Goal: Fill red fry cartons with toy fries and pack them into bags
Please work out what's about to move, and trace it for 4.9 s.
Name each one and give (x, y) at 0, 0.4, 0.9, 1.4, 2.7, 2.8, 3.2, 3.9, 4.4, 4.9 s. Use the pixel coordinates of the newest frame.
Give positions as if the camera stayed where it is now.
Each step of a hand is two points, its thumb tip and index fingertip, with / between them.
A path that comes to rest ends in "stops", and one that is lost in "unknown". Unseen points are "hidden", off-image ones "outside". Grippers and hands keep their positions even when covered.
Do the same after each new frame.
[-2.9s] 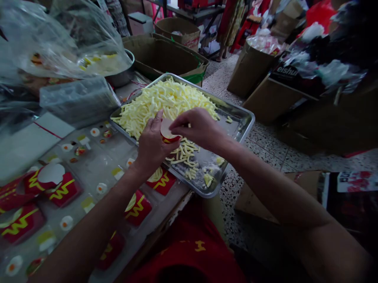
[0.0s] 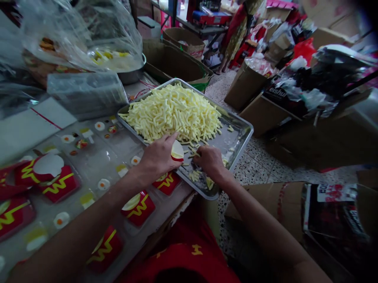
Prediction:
red fry carton: (177, 153) (185, 148) (170, 149) (113, 154) hidden hidden (96, 160) stops
red fry carton: hidden hidden hidden hidden (50, 140) (81, 156) (143, 148) (161, 154) (183, 150) (181, 156)
left hand: (179, 160)/(177, 133) (189, 154)/(183, 129) (175, 153)/(164, 126) (108, 165)/(74, 132) unknown
right hand: (199, 157)/(198, 157) (187, 142)/(186, 144) (170, 149)/(167, 154) (110, 153)/(108, 152) (43, 169)/(47, 166) (99, 166)/(98, 161) (198, 149)/(195, 148) (187, 157)/(185, 159) (190, 150)/(186, 151) (195, 154)/(195, 152)

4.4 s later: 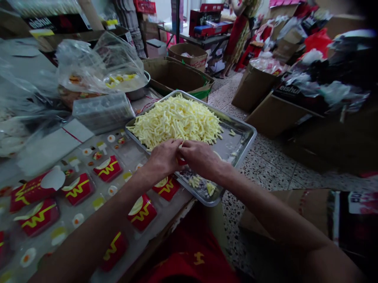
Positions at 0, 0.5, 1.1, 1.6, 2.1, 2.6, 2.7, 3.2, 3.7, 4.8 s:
red fry carton: (181, 156) (178, 162) (162, 153) (178, 154) (194, 160) (177, 162) (177, 163) (177, 154) (164, 156) (168, 162)
left hand: (183, 166)/(185, 147) (188, 173)/(182, 147) (174, 161)/(162, 135) (184, 165)/(179, 137) (195, 165)/(196, 148) (183, 165)/(183, 147) (183, 168)/(183, 148) (185, 162)/(178, 138) (174, 163)/(167, 139) (176, 170)/(169, 145)
right hand: (186, 157)/(183, 157) (189, 161)/(190, 159) (212, 147)/(208, 147) (208, 167)/(203, 165) (197, 157)/(196, 158) (181, 163)/(178, 160) (182, 163)/(179, 162) (217, 157)/(219, 158) (206, 154)/(205, 155) (188, 152)/(189, 153)

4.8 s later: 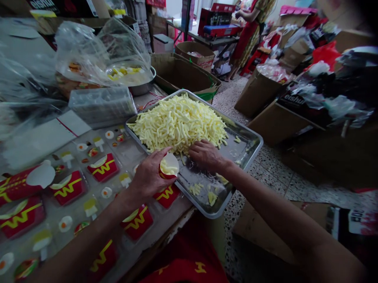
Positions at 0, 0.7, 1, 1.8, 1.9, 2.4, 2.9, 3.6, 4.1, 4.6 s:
red fry carton: (169, 167) (179, 166) (180, 161) (110, 159) (115, 153) (132, 151) stops
stack of red fry cartons: (25, 183) (25, 183) (25, 183) (25, 183) (25, 183) (25, 183) (25, 183) (18, 150) (9, 166) (9, 166)
left hand: (177, 176)/(172, 148) (184, 175)/(181, 147) (185, 167)/(178, 143) (120, 162)/(101, 141) (120, 161)/(101, 135) (130, 168)/(119, 139) (94, 164)/(87, 145) (15, 164)/(3, 150) (152, 106)/(188, 115) (193, 167)/(197, 143)
right hand: (191, 157)/(191, 157) (199, 158)/(205, 156) (181, 157)/(183, 157) (104, 171)/(104, 166) (103, 163)/(105, 159) (128, 149)/(129, 150) (132, 150)/(124, 144) (160, 176)/(157, 174) (185, 154)/(190, 112) (222, 144)/(203, 132)

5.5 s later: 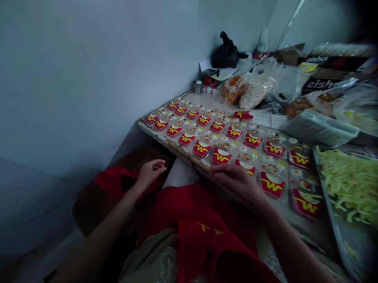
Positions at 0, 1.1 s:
left hand: (168, 165)/(166, 162) (127, 198)/(125, 177)
right hand: (214, 175)/(210, 170) (185, 191)/(177, 184)

